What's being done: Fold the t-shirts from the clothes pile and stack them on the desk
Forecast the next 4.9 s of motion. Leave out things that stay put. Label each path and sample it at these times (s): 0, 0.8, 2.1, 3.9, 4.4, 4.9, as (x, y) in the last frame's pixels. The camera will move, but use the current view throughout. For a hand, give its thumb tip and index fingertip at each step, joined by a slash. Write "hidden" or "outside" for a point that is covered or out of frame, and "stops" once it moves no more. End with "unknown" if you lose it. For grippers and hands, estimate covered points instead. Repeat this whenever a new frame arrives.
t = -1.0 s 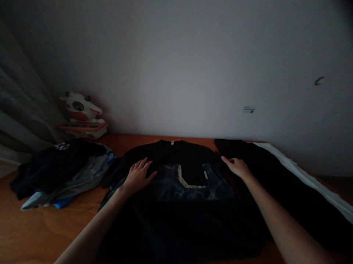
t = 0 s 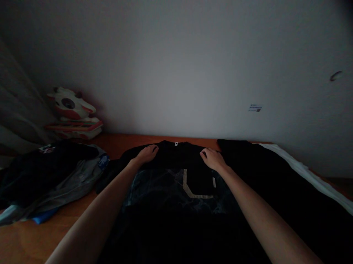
black t-shirt with marbled band and chest pocket: (178, 205) (176, 207) (174, 210) (179, 199) stops
left hand: (158, 148)/(158, 149) (149, 153)/(148, 154) unknown
right hand: (202, 153)/(202, 154) (208, 157)/(205, 155) (194, 156)/(196, 152) (246, 157)/(248, 152) (246, 164)/(246, 157) (243, 162)/(250, 157)

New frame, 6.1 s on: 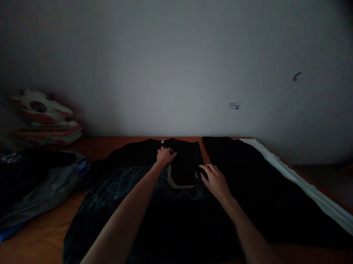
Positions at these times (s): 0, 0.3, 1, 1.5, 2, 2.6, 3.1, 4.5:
black t-shirt with marbled band and chest pocket: (160, 201) (160, 201) (159, 200) (158, 201) (159, 202) (159, 203) (156, 202) (146, 202)
left hand: (176, 153)/(172, 152) (175, 151)/(173, 149) (170, 160)/(170, 159) (167, 162)/(169, 160) (188, 181)/(185, 164) (189, 181)/(182, 162) (156, 159)/(157, 153) (117, 144)/(122, 141)
right hand: (204, 173)/(198, 167) (209, 173)/(201, 167) (201, 172)/(198, 171) (201, 173)/(199, 171) (188, 160)/(187, 153) (183, 153)/(185, 149) (181, 155)/(181, 155) (180, 164)/(179, 164)

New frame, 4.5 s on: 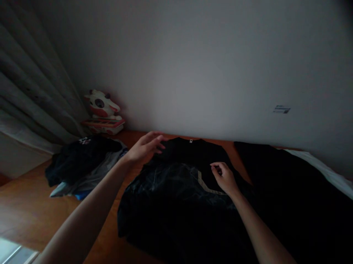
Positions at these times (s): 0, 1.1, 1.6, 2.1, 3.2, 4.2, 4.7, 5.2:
left hand: (161, 138)/(162, 136) (146, 172)/(155, 167) (164, 153)/(167, 151) (172, 148)/(169, 143) (180, 156)/(174, 148) (179, 164)/(181, 161) (155, 173)/(158, 171) (158, 177)/(162, 171)
right hand: (213, 166)/(211, 166) (188, 159)/(189, 160) (185, 167)/(182, 164) (182, 167)/(181, 162) (177, 169)/(175, 173) (196, 164)/(200, 160) (209, 163)/(205, 163) (221, 179)/(219, 172)

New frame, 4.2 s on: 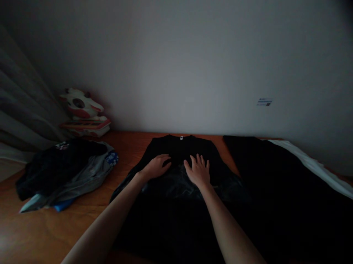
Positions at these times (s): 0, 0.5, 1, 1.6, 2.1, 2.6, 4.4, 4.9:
black t-shirt with marbled band and chest pocket: (180, 197) (178, 196) (179, 197) (182, 199) (183, 204) (185, 193) (180, 213) (176, 214)
left hand: (169, 163)/(171, 160) (144, 175)/(148, 172) (147, 178)/(151, 171) (124, 214)/(120, 215) (100, 196)/(96, 197) (117, 211)/(107, 213) unknown
right hand: (186, 162)/(191, 157) (199, 159)/(195, 159) (211, 174)/(209, 168) (260, 254)/(253, 235) unknown

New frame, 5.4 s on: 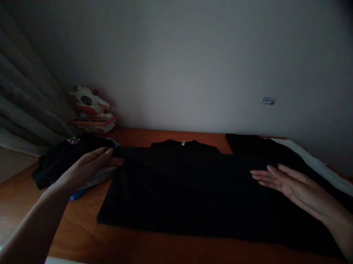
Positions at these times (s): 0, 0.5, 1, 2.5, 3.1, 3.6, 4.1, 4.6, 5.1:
black t-shirt with marbled band and chest pocket: (186, 189) (186, 176) (186, 169) (181, 192) (182, 192) (180, 192) (178, 192) (195, 184) (289, 184)
left hand: (114, 152)/(116, 155) (119, 166)/(116, 174) (145, 131)/(143, 133) (180, 218)/(182, 193) (168, 205)/(170, 187) (154, 162)/(155, 156) (151, 157)/(147, 157) (169, 138)/(168, 138) (280, 127)/(279, 121)
right hand: (266, 168)/(261, 172) (262, 188)/(267, 203) (226, 141)/(227, 140) (186, 220)/(184, 195) (202, 203)/(201, 190) (206, 166)/(210, 158) (220, 162)/(222, 160) (251, 180)/(248, 174) (348, 187)/outside

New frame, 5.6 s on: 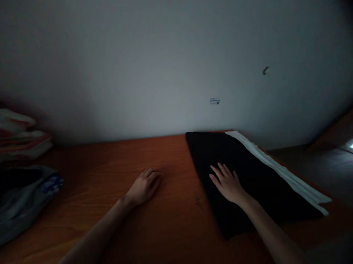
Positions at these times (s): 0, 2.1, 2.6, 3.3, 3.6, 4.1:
black t-shirt with white logo: (14, 178) outside outside (32, 217) (99, 185) (96, 201)
left hand: (159, 179)/(162, 176) outside outside (136, 195)/(143, 186) (117, 197)/(125, 174) unknown
right hand: (213, 175)/(213, 166) (167, 169)/(170, 165) (165, 171)/(168, 167) (150, 183)/(154, 178) (185, 158)/(188, 155) (145, 190)/(147, 181)

